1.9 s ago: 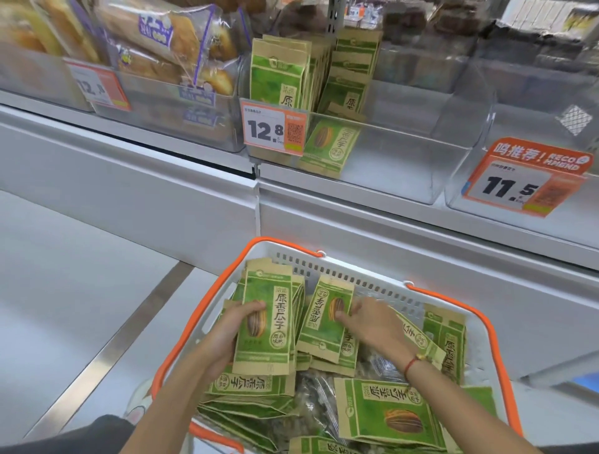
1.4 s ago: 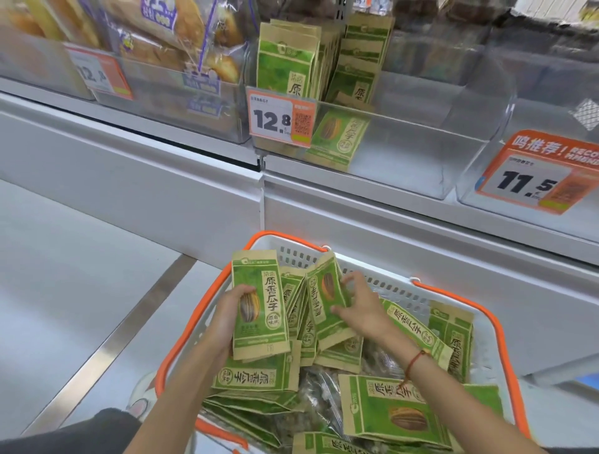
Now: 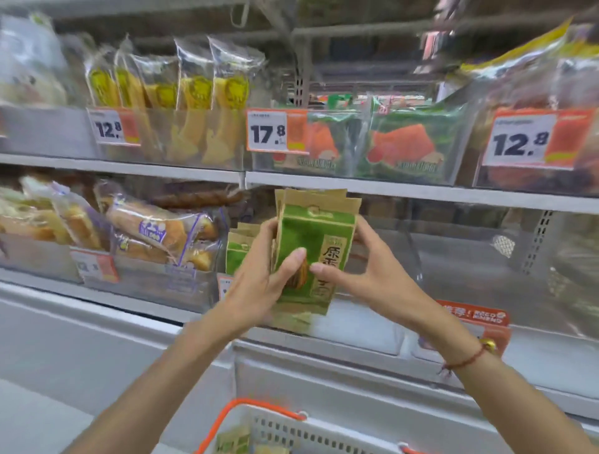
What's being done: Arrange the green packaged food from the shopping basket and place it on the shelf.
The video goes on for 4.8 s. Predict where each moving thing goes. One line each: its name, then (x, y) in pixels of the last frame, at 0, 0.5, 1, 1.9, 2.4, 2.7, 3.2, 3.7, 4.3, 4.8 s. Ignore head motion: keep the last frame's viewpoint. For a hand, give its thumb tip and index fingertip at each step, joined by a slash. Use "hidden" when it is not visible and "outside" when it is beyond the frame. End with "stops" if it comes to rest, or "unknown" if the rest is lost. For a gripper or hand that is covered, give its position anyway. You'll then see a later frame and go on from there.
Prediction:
stack of green seed packets: (313, 253) (300, 254) (288, 263) (291, 281) (294, 280) (295, 282) (296, 269) (296, 270) (295, 272) (293, 283)
left hand: (308, 248)/(298, 221) (298, 256)/(294, 210) (295, 249)/(283, 230) (293, 272)/(301, 221) (295, 261)/(303, 230) (289, 277)/(311, 214) (291, 268)/(301, 214) (284, 258)/(299, 210) (284, 264)/(288, 238) (259, 450)/(266, 426)
right hand: (308, 264)/(322, 210) (299, 264)/(307, 228) (329, 269)/(315, 252) (315, 258)/(318, 257) (319, 244)/(312, 248) (295, 289)/(309, 248) (299, 273)/(306, 254) (308, 284)/(308, 263) (317, 273)/(320, 244) outside

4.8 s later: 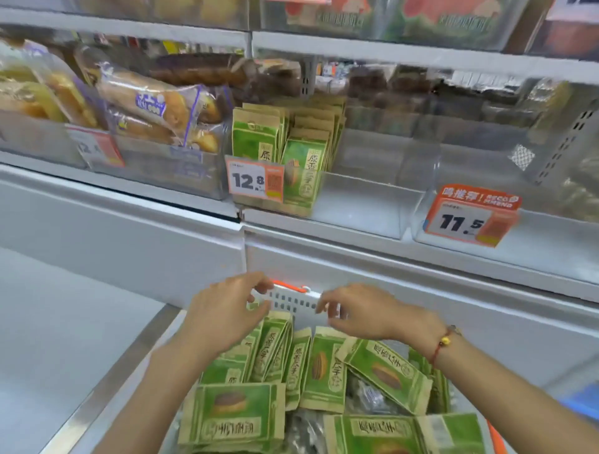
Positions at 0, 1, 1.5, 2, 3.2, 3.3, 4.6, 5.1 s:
stack of green seed packets: (241, 351) (232, 359) (233, 347) (287, 354) (299, 296) (301, 260) (302, 165) (301, 174)
green seed packet: (325, 370) (324, 369) (316, 353) hidden hidden hidden hidden hidden
left hand: (272, 301)/(277, 286) (233, 337)/(234, 344) (221, 333)/(236, 332) (289, 323)/(294, 336) (303, 269)/(300, 264) (308, 248)/(299, 238) (303, 150)/(313, 107) (299, 159)/(320, 105)
right hand: (328, 318)/(312, 311) (293, 364)/(310, 360) (321, 345)/(318, 316) (302, 333)/(298, 312) (302, 264)/(312, 251) (307, 238)/(306, 234) (316, 157)/(317, 147) (345, 146)/(325, 130)

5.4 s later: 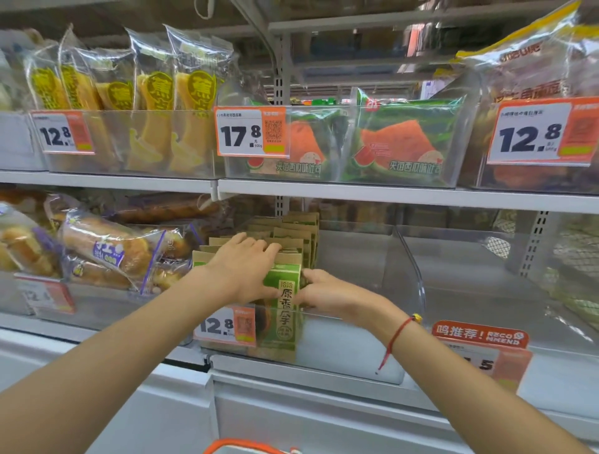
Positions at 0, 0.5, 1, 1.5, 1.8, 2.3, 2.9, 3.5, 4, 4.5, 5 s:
left hand: (287, 289)/(285, 238) (271, 292)/(285, 245) (287, 284)/(285, 237) (283, 288)/(287, 238) (278, 289)/(285, 234) outside/(275, 427) outside outside outside outside outside
right hand: (284, 303)/(272, 288) (281, 298)/(294, 271) (278, 290)/(282, 258) (299, 233)/(290, 253) (321, 271)/(319, 268) (336, 439)/(326, 425) outside outside outside outside outside

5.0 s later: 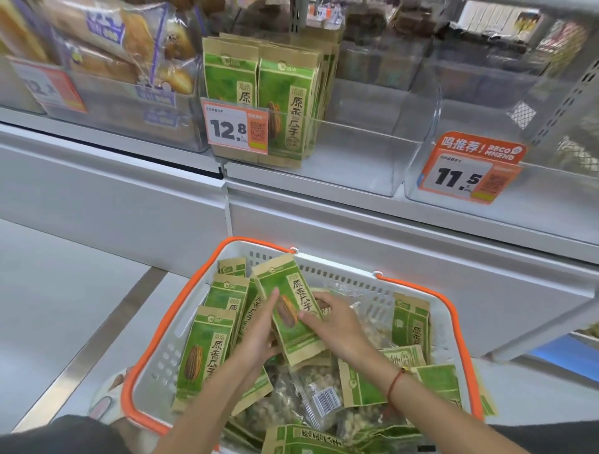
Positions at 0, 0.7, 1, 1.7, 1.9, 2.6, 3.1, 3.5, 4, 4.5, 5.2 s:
stack of green seed packets: (290, 314) (238, 294) (241, 300) (297, 218) (318, 133) (361, 90) (352, 107) (355, 105) (348, 101) (350, 99) (348, 94)
green seed packet: hidden (301, 319) (307, 281) hidden hidden hidden hidden hidden hidden hidden hidden
left hand: (281, 291)/(295, 295) (225, 278)/(232, 275) (223, 279)/(234, 288) (287, 200)/(282, 180) (305, 129)/(303, 99) (296, 79)/(299, 66) (290, 84)/(300, 68) stops
right hand: (297, 308)/(299, 291) (291, 316)/(313, 286) (300, 268)/(304, 246) (292, 229)/(301, 180) (312, 149)/(326, 88) (357, 88)/(376, 69) (348, 101)/(385, 77) (352, 105)/(367, 76) (340, 103)/(358, 74) (341, 109)/(369, 93) (341, 95)/(371, 37)

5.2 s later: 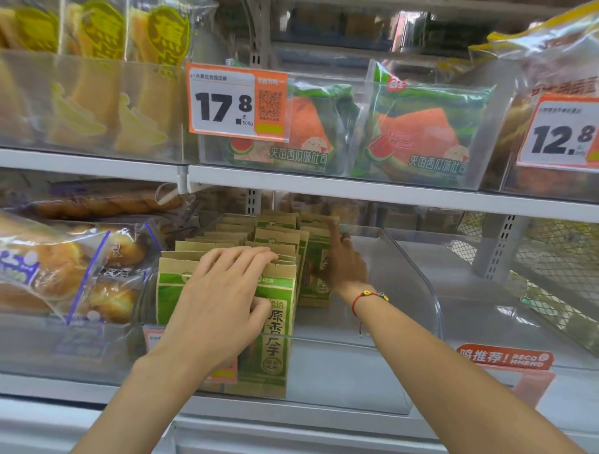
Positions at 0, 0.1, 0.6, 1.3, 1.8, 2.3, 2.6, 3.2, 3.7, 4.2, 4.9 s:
stack of green seed packets: (316, 265) (318, 267) (331, 284) stops
left hand: (258, 297)/(269, 265) (258, 298)/(268, 259) (279, 337)/(291, 286) outside outside outside outside outside outside outside outside
right hand: (311, 269)/(331, 217) (314, 267)/(337, 216) (339, 307)/(327, 279) outside outside outside outside outside outside outside outside

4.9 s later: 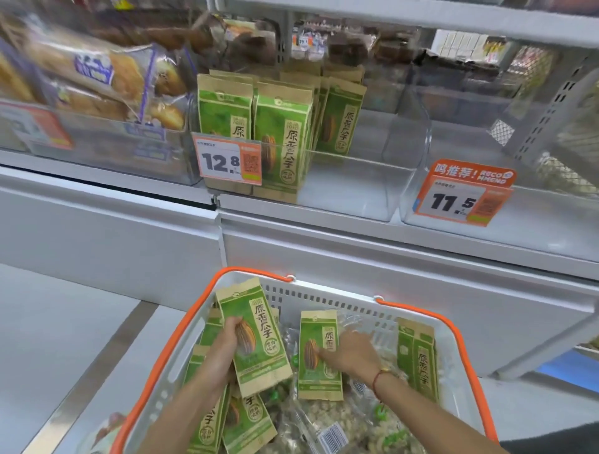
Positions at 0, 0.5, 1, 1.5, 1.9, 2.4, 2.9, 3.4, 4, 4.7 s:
stack of green seed packets: (253, 337) (279, 321) (337, 225) (370, 56) (349, 116) (339, 144) (334, 134) (335, 131) (335, 130) (331, 138)
green seed packet: (319, 355) (317, 310) hidden hidden hidden hidden hidden hidden hidden hidden
left hand: (237, 315)/(257, 324) (269, 283)/(287, 306) (322, 204)/(315, 181) (302, 111)/(310, 45) (310, 127)/(305, 70) (306, 134)/(301, 92) (296, 137)/(300, 80) (297, 135)/(301, 77) (296, 137)/(299, 78) (295, 144)/(297, 85)
right hand: (309, 346)/(331, 360) (312, 305)/(313, 281) (323, 235)/(326, 193) (363, 106)/(388, 36) (337, 119)/(360, 110) (334, 145)/(350, 137) (328, 141)/(347, 132) (323, 144)/(339, 124) (324, 146)/(347, 126) (334, 147)/(348, 134)

